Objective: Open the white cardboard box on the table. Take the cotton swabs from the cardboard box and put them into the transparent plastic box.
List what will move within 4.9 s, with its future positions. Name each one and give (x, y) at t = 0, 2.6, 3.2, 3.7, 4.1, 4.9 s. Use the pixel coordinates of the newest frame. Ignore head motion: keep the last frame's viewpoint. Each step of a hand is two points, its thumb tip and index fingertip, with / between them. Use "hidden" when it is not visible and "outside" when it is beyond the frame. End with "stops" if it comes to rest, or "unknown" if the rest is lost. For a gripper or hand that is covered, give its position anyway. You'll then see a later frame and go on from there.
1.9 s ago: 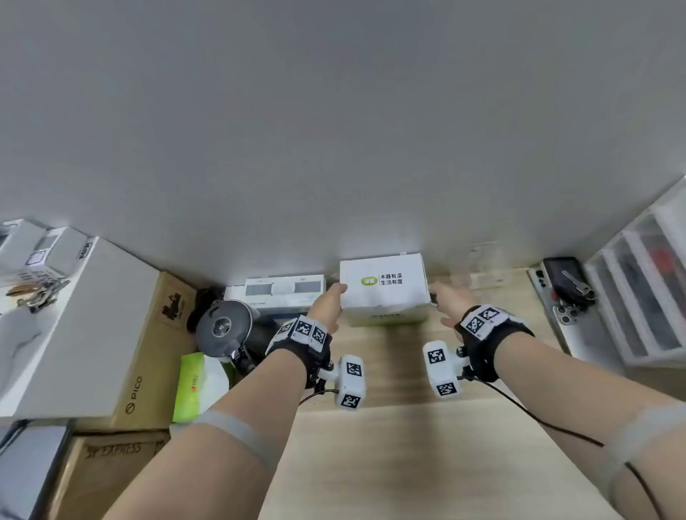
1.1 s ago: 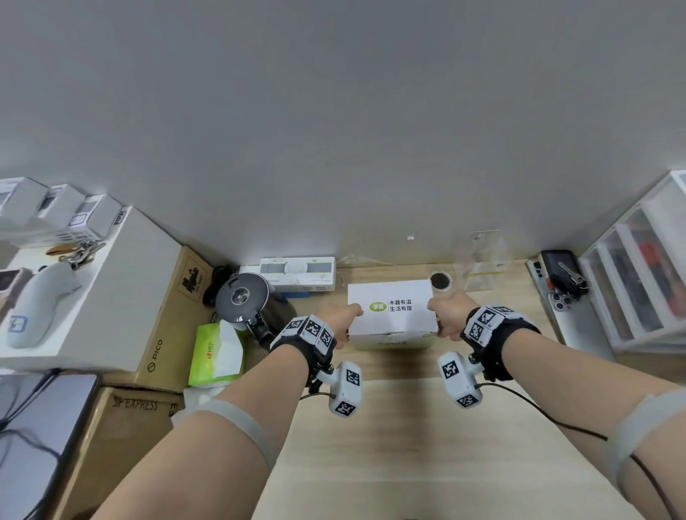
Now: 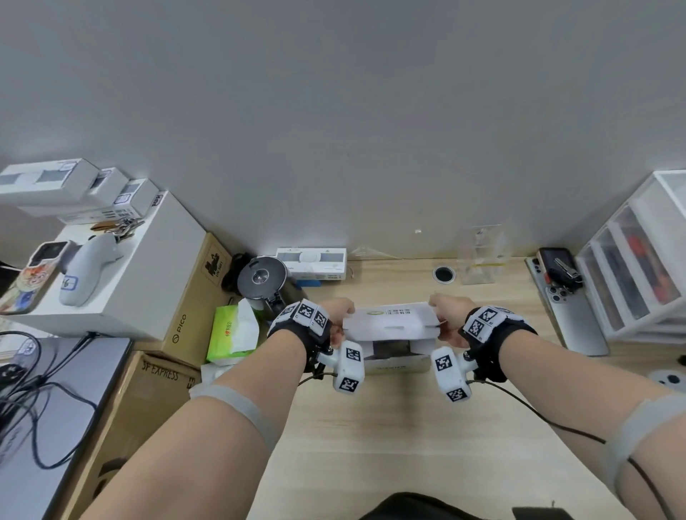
transparent plastic box: (481, 255) (481, 255) (485, 251) (465, 269) (405, 283) (345, 385)
bunch of wrapped cotton swabs: hidden (394, 337) (394, 337) (394, 337) (394, 337) (373, 338)
left hand: (351, 315)/(345, 324) (341, 330)/(338, 336) (364, 305)/(354, 309) (390, 294)/(375, 288) (432, 278)/(387, 238) (338, 387)/(340, 345)
right hand: (429, 305)/(433, 321) (423, 311)/(432, 329) (473, 266)/(468, 272) (476, 238)/(477, 240) (421, 238)/(417, 228) (388, 352)/(384, 325)

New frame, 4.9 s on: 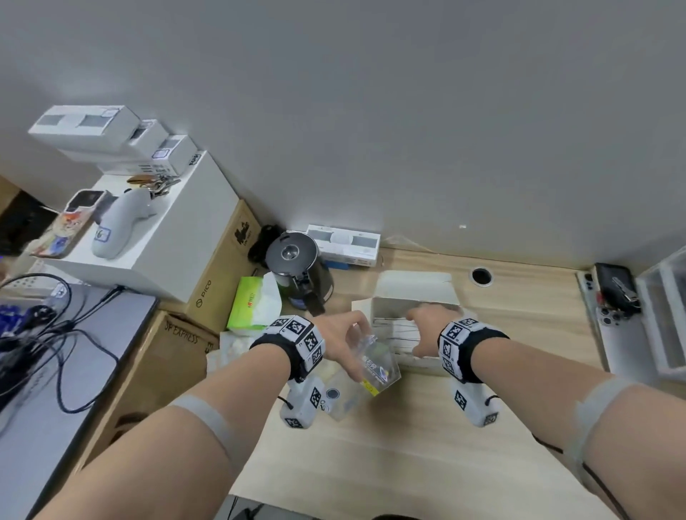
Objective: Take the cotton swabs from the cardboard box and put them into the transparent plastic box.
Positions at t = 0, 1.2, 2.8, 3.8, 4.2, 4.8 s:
transparent plastic box: (362, 376) (370, 380) (408, 375) (400, 379) (395, 382) (401, 380)
bunch of wrapped cotton swabs: (399, 333) (393, 331) (441, 324) (437, 344) (430, 348) (418, 355)
left hand: (359, 380)/(365, 336) (371, 379)/(376, 342) (411, 370)/(400, 321) (395, 375)/(399, 323) (396, 381)/(405, 332) (407, 375)/(408, 328)
right hand: (414, 351)/(412, 321) (424, 342)/(416, 337) (485, 334)/(468, 318) (491, 343)/(476, 333) unknown

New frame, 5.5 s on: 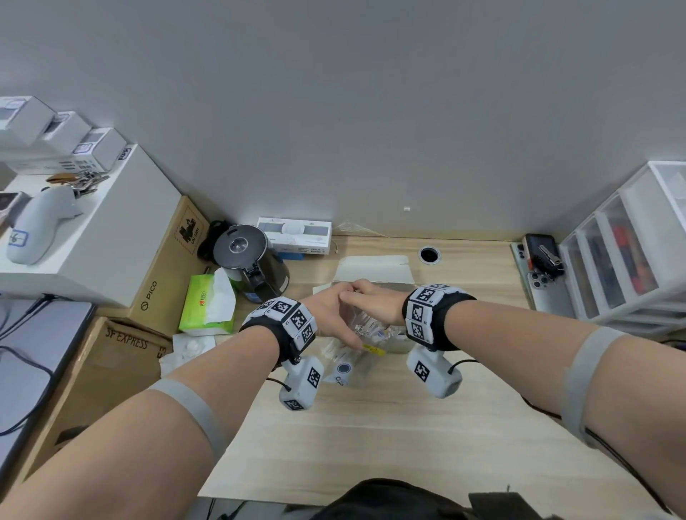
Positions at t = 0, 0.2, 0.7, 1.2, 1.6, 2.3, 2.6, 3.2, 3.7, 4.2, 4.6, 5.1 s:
transparent plastic box: (354, 354) (348, 356) (336, 374) (340, 367) (344, 367) (353, 368) (351, 358) (357, 355) (356, 358) (352, 353) (356, 350) (345, 364)
bunch of wrapped cotton swabs: (367, 337) (361, 331) (344, 359) (351, 348) (354, 347) (360, 347) (362, 337) (370, 345) hidden hidden hidden hidden
bunch of wrapped cotton swabs: hidden hidden (357, 313) (356, 309) (357, 310) (364, 310) (377, 293) (391, 313) (368, 322) (368, 312) (358, 329) hidden
left hand: (361, 349)/(355, 305) (351, 350)/(348, 311) (336, 368)/(342, 331) (341, 356)/(347, 329) (344, 356)/(349, 328) (350, 361)/(350, 326) (353, 352)/(352, 314) (360, 350)/(363, 308) (364, 352)/(361, 306) (363, 351)/(356, 305) (364, 343)/(356, 297) (346, 363)/(348, 328)
right hand: (341, 295)/(349, 290) (348, 286)/(358, 286) (397, 347)/(388, 321) (400, 337)/(390, 328) (394, 338)/(391, 331) (394, 330)/(395, 321) (408, 305)/(411, 299) (423, 307)/(419, 302) (391, 309)/(387, 304) (383, 315)/(367, 278) (343, 274)/(346, 289) (392, 318)/(389, 313)

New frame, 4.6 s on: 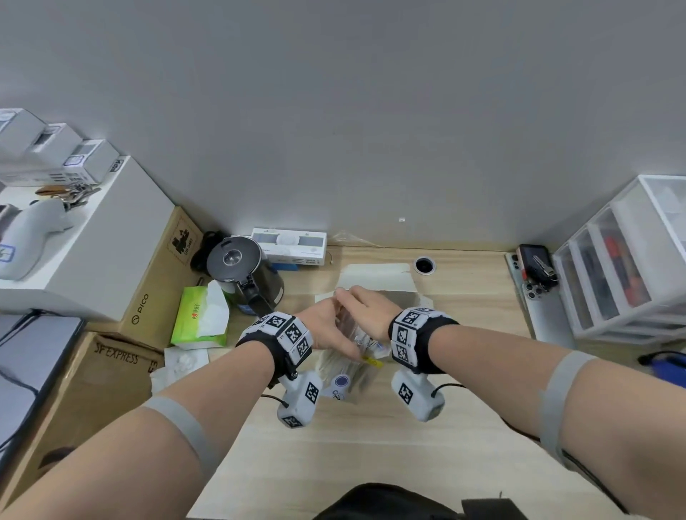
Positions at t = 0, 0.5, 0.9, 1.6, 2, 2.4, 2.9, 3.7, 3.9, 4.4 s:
transparent plastic box: (352, 365) (340, 380) (334, 379) (336, 377) (337, 377) (339, 375) (338, 378) (345, 377) stops
left hand: (360, 358)/(352, 310) (341, 379)/(344, 342) (335, 374)/(343, 344) (338, 374)/(345, 344) (339, 376)/(348, 343) (340, 375)/(346, 343) (340, 376)/(349, 344) (347, 372)/(352, 341) stops
right hand: (338, 288)/(341, 302) (388, 330)/(385, 325) (388, 338)/(387, 336) (380, 336)/(359, 327) (373, 343)/(359, 332) (376, 335)/(372, 331) (383, 331)/(385, 335) (385, 348)/(382, 349) (382, 344)/(387, 345) (382, 339)/(384, 341)

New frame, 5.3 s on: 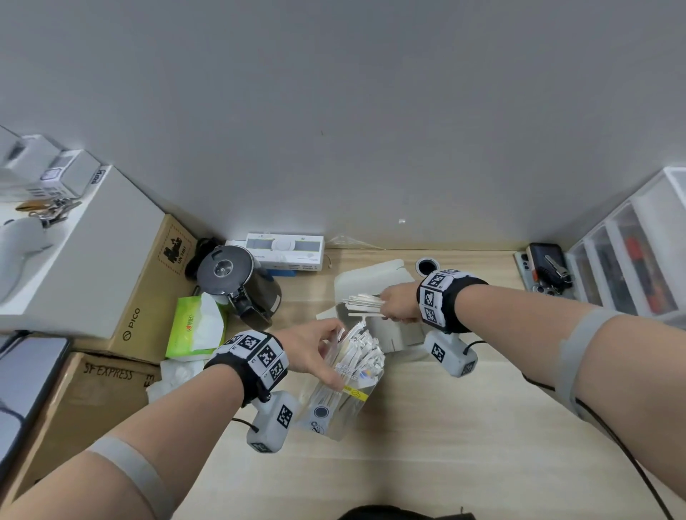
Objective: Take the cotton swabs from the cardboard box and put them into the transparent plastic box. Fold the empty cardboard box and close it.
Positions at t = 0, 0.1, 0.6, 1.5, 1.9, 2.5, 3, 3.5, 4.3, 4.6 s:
transparent plastic box: (342, 390) (339, 392) (332, 395) (339, 392) (347, 388) (364, 397) (507, 381) (475, 274) (474, 255) (474, 255)
bunch of wrapped cotton swabs: (366, 305) (361, 294) (358, 343) (346, 356) (350, 362) hidden hidden hidden hidden hidden
left hand: (342, 390)/(347, 346) (339, 393)/(345, 347) (332, 401)/(334, 348) (342, 398)/(340, 341) (356, 395)/(345, 340) (371, 405)/(362, 356) (387, 368)/(381, 346) (339, 293)/(324, 289) (350, 316)/(321, 316) (326, 319)/(319, 315)
right hand: (389, 313)/(390, 319) (385, 304)/(388, 309) (380, 338)/(392, 328) (367, 337)/(342, 329) (326, 323)/(335, 304) (380, 396)/(367, 358) (511, 379)/(501, 340) (493, 277)/(485, 251) (448, 287)/(449, 270) (422, 319)/(434, 301)

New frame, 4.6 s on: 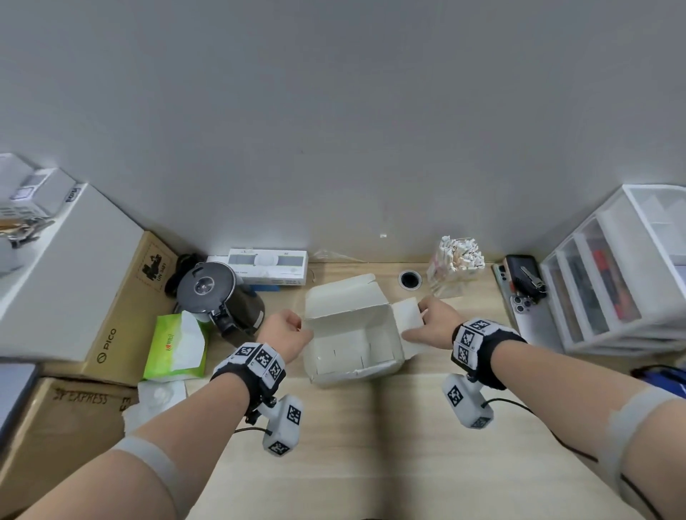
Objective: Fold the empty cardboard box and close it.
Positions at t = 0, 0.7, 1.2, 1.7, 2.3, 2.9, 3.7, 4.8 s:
left hand: (309, 335)/(302, 331) (313, 334)/(299, 327) (308, 312)/(297, 292) (314, 321)/(308, 299) (318, 364)/(306, 316) (324, 365)/(306, 319) (307, 366)/(297, 362) (316, 360)/(312, 363)
right hand: (404, 332)/(416, 314) (395, 324)/(403, 314) (390, 301)/(401, 275) (375, 319)/(377, 291) (376, 366)/(376, 308) (372, 367)/(375, 315) (380, 360)/(393, 353) (382, 349)/(395, 335)

